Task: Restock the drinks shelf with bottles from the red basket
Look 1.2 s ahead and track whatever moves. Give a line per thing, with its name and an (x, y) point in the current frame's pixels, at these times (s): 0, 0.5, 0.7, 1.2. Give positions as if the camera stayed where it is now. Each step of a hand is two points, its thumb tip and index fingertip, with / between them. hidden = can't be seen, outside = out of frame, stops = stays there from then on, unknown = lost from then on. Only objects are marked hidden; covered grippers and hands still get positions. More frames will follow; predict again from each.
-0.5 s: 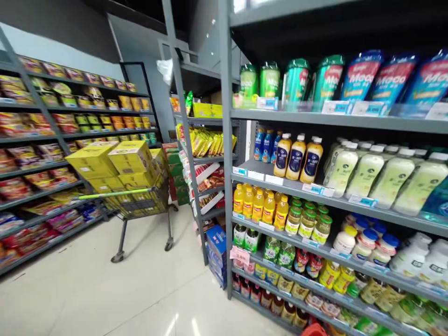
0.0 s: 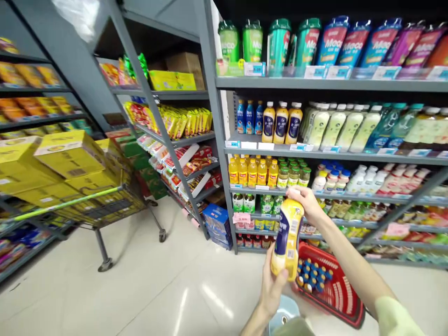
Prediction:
yellow drink bottle with navy label: (288, 237) (276, 237) (275, 237) (293, 247)
right hand: (287, 193)/(287, 196) (278, 190)/(276, 193) (280, 190)/(280, 193) (291, 187)/(290, 195)

